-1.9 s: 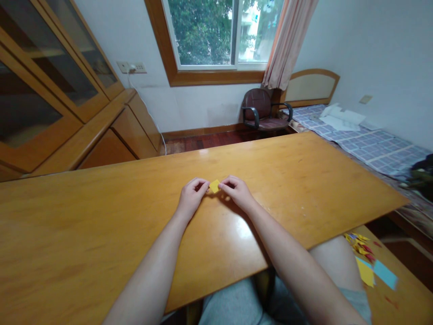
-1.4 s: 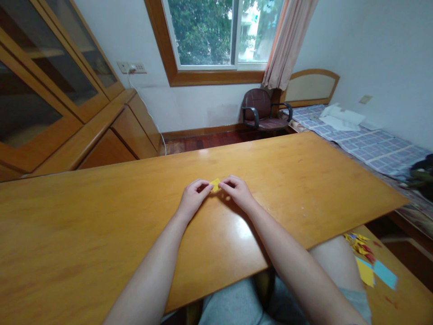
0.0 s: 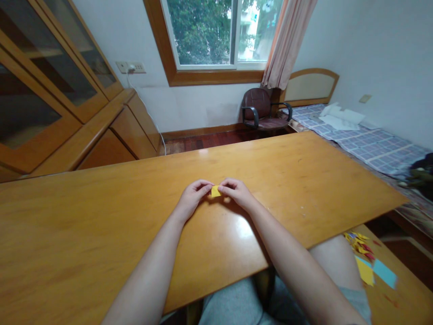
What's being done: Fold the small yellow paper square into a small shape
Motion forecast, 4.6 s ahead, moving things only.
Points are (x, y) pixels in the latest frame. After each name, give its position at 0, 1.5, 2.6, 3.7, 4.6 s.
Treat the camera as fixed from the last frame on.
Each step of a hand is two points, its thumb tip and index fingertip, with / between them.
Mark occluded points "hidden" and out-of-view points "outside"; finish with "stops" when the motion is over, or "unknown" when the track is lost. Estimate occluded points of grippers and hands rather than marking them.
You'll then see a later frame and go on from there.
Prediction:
right hand: (218, 189)/(220, 191) (218, 188)/(219, 191) (217, 187)/(219, 188) (218, 187)/(218, 183) (219, 186)/(218, 183)

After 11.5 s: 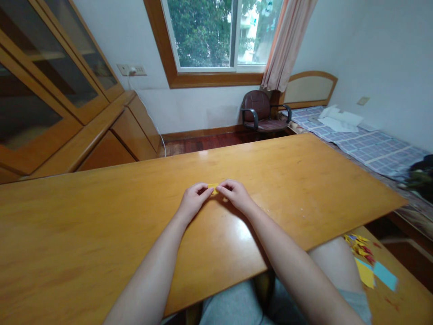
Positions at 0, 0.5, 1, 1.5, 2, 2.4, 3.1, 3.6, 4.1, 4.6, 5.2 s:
left hand: (213, 190)/(211, 194) (213, 187)/(210, 193) (214, 188)/(211, 191) (211, 186)/(208, 190) (212, 187)/(209, 191) (213, 188)/(210, 192) (213, 189)/(210, 193) (214, 190)/(211, 192) (213, 190)/(210, 183) (212, 187)/(212, 187) (210, 186)/(209, 190)
right hand: (217, 188)/(218, 192) (217, 189)/(218, 193) (220, 186)/(220, 189) (219, 187)/(220, 188) (219, 190)/(218, 183) (218, 190)/(216, 188) (217, 190)/(216, 187) (217, 190)/(217, 188) (216, 191)/(217, 184) stops

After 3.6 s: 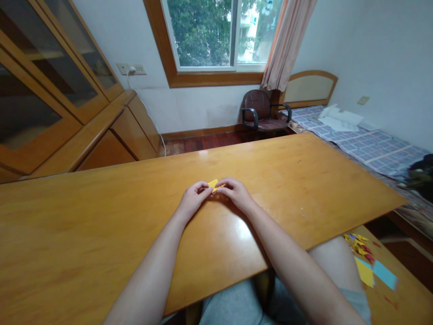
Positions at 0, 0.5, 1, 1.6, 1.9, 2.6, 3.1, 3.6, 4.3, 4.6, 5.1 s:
left hand: (214, 190)/(210, 191) (213, 189)/(210, 183) (212, 186)/(212, 187) (209, 185)/(209, 190) (208, 184)/(209, 189) (209, 188)/(209, 188) (207, 188)/(209, 189) (205, 190)/(206, 190) (211, 190)/(206, 180) (211, 192)/(206, 177) (202, 185)/(202, 181)
right hand: (217, 190)/(217, 187) (216, 190)/(217, 183) (219, 188)/(218, 182) (220, 187)/(218, 183) (221, 184)/(220, 182) (221, 183)/(220, 178) (217, 189)/(218, 182) (214, 193)/(216, 185) (219, 190)/(216, 191) (220, 189)/(216, 185) (221, 188)/(219, 177)

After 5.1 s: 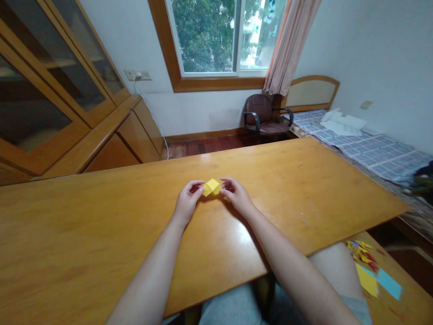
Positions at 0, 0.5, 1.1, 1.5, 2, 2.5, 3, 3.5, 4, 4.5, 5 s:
left hand: (204, 189)/(203, 184) (206, 189)/(201, 180) (211, 194)/(205, 179) (208, 192)/(203, 182) stops

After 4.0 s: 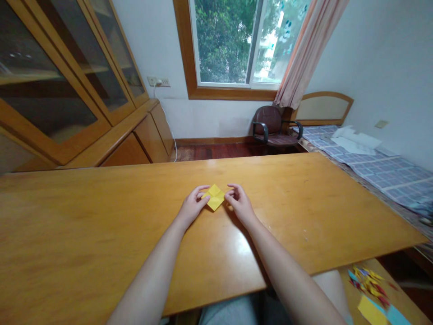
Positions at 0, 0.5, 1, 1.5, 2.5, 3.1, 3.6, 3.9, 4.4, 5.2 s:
left hand: (211, 197)/(210, 188) (210, 197)/(209, 188) (210, 195)/(210, 188) (208, 193)/(208, 186) (210, 195)/(208, 186) (214, 199)/(211, 192) (213, 196)/(212, 194) (212, 195)/(212, 196) (214, 198)/(214, 198) (215, 198)/(214, 200)
right hand: (227, 196)/(229, 187) (226, 196)/(228, 188) (227, 195)/(229, 187) (229, 193)/(232, 185) (224, 196)/(226, 189) (222, 199)/(220, 194) (223, 198)/(222, 195) (223, 198)/(221, 194) (221, 199)/(219, 198) (221, 199)/(219, 200)

